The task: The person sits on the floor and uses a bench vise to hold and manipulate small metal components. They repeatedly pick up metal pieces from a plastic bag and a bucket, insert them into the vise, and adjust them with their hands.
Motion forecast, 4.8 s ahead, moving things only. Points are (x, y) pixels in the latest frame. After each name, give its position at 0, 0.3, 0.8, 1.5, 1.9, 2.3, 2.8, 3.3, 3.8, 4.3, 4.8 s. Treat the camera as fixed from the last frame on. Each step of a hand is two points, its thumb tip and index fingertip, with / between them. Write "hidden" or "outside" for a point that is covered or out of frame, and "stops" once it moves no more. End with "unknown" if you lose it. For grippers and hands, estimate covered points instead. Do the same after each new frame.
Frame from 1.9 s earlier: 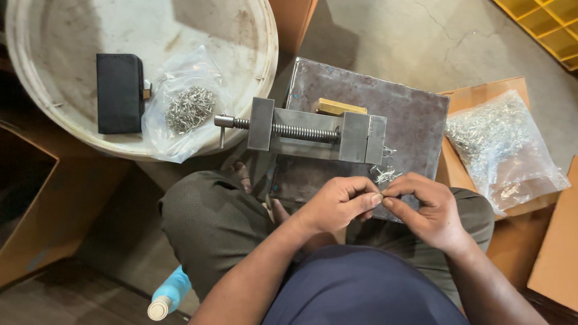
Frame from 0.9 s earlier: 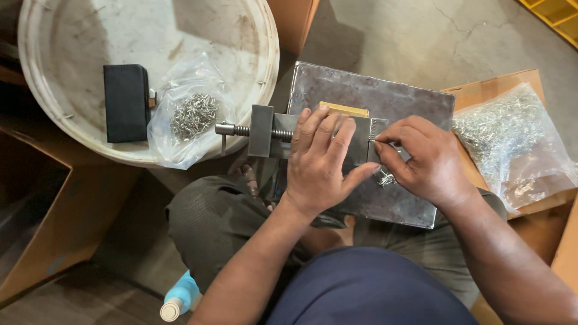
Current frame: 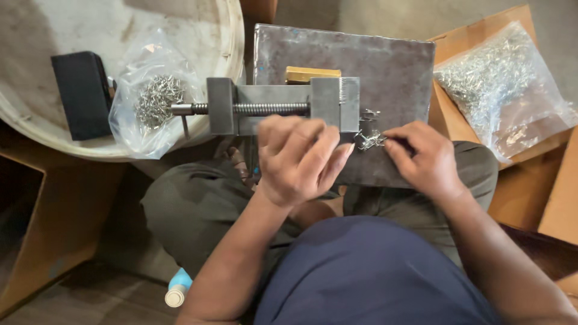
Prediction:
small metal pin: hidden hidden hidden hidden hidden (371, 151) (369, 144) (369, 153) (367, 151) (383, 137) (351, 106)
left hand: (346, 144)/(334, 130) (378, 179)/(373, 161) (372, 164)/(365, 144) (364, 163)/(364, 148) (365, 166)/(365, 148) (369, 161)/(363, 141) (366, 160)/(366, 151) (364, 160)/(363, 155) (363, 157)/(362, 155) (373, 162)/(368, 156) (375, 165)/(367, 159)
right hand: (388, 141)/(388, 132) (377, 151)/(379, 141) (383, 149)/(384, 143) (381, 149)/(383, 136) (377, 145)/(381, 142) (376, 152)/(381, 148) (374, 153)/(377, 149) (373, 157)/(375, 144) (376, 153)/(375, 146) (391, 136)/(391, 130) (360, 106)/(361, 100)

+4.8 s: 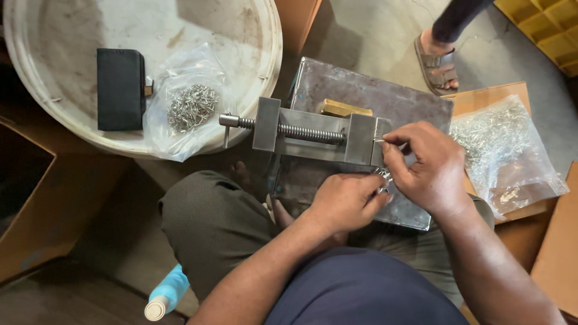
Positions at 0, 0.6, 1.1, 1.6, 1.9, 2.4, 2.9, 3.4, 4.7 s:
small metal pin: (379, 141) (378, 141) (376, 150) (374, 155) stops
small metal pin: hidden hidden hidden hidden hidden (382, 189) (389, 187) (386, 192) (375, 157)
left hand: (388, 199)/(380, 192) (387, 198)/(380, 189) (387, 199)/(380, 187) (373, 190)/(374, 181) (374, 191)/(376, 179) (375, 193)/(378, 181) (387, 204)/(380, 188) (387, 200)/(376, 199) (377, 192)/(379, 183)
right hand: (388, 142)/(390, 137) (386, 144)/(387, 140) (385, 155)/(384, 149) (406, 160)/(406, 153) (391, 195)/(393, 187) (384, 194)/(387, 186) (392, 188)/(395, 184) (392, 194)/(391, 188) (403, 173)/(404, 166)

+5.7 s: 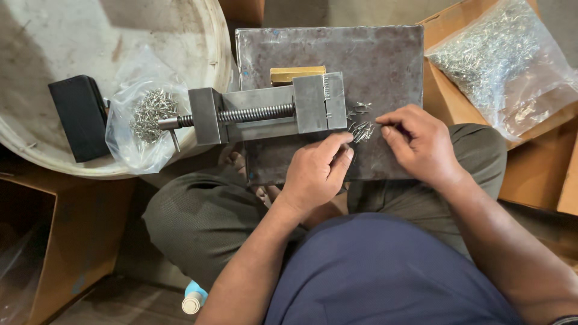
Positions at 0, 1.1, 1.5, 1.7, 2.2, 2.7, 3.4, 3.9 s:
small metal pin: hidden (361, 155) (365, 148) (363, 152) (338, 121) (334, 115) stops
left hand: (350, 152)/(351, 137) (353, 152)/(355, 132) (357, 160)/(352, 158) (358, 161)/(350, 160) (359, 160)/(355, 146) (359, 160)/(354, 149) (358, 160)/(355, 147) (357, 159)/(353, 142)
right hand: (385, 131)/(382, 122) (365, 159)/(367, 155) (372, 149)/(368, 146) (368, 154)/(367, 147) (345, 121)/(345, 116) (339, 119)/(337, 113) (378, 109)/(378, 99) (385, 117)/(385, 113)

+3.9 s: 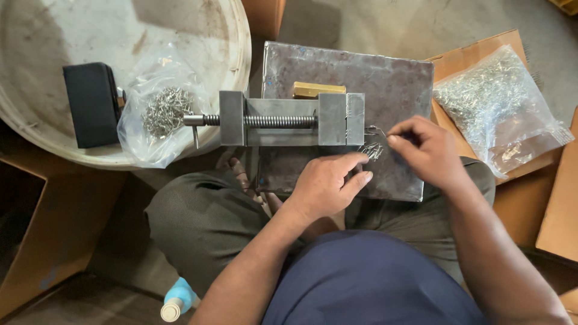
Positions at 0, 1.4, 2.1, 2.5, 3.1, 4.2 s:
small metal pin: (384, 135) (352, 135) (349, 136) (349, 136) hidden hidden
small metal pin: hidden hidden (373, 130) (374, 130) (371, 161) (371, 173)
left hand: (370, 176)/(366, 159) (369, 177)/(364, 162) (370, 178)/(363, 170) (373, 179)/(366, 171) (384, 182)/(371, 163) (373, 179)/(371, 184)
right hand: (393, 140)/(393, 136) (360, 139)/(361, 135) (382, 134)/(382, 125) (380, 131)/(381, 126) (379, 158)/(376, 153) (381, 179)/(376, 175)

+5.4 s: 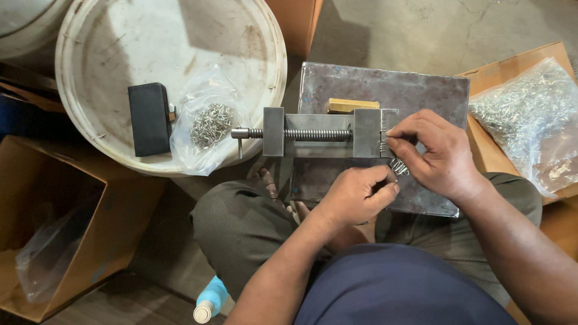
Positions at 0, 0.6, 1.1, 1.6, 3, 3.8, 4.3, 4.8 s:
small metal pin: (385, 135) (404, 147) (392, 177) (380, 131) (374, 137) hidden hidden hidden
small metal pin: hidden hidden hidden hidden (394, 136) (402, 158) (394, 171) (392, 173)
left hand: (395, 189)/(391, 188) (393, 188)/(391, 184) (394, 186)/(388, 181) (394, 179)/(387, 172) (392, 176)/(386, 170) (403, 186)/(391, 166) (397, 184)/(394, 176) (390, 182)/(388, 180)
right hand: (391, 141)/(396, 134) (408, 153)/(408, 144) (400, 183)/(401, 175) (390, 139)/(391, 132) (401, 141)/(399, 133) (411, 160)/(406, 158) (402, 168)/(398, 166) (399, 172)/(397, 171)

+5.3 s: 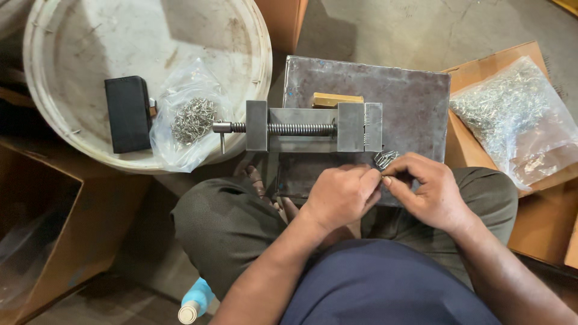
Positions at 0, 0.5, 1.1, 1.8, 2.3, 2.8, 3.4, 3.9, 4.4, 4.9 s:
small metal pin: (382, 176) (380, 151) (369, 135) hidden hidden hidden hidden hidden hidden hidden
small metal pin: hidden hidden hidden hidden hidden hidden (391, 144) (387, 138) (381, 167) (381, 172)
left hand: (379, 189)/(369, 184) (378, 175)/(373, 170) (378, 174)/(374, 167) (384, 177)/(379, 168) (380, 177)/(377, 168) (369, 172)/(367, 171) (374, 177)/(371, 171) (377, 178)/(374, 170) (385, 181)/(381, 173) (379, 181)/(377, 176)
right hand: (387, 181)/(389, 174) (389, 153)/(393, 149) (385, 146)/(386, 136) (380, 171)/(376, 142) (387, 160)/(402, 111) (370, 215)/(371, 170) (412, 157)/(412, 143) (391, 144)/(391, 138) (385, 168)/(388, 163) (389, 173)/(390, 168)

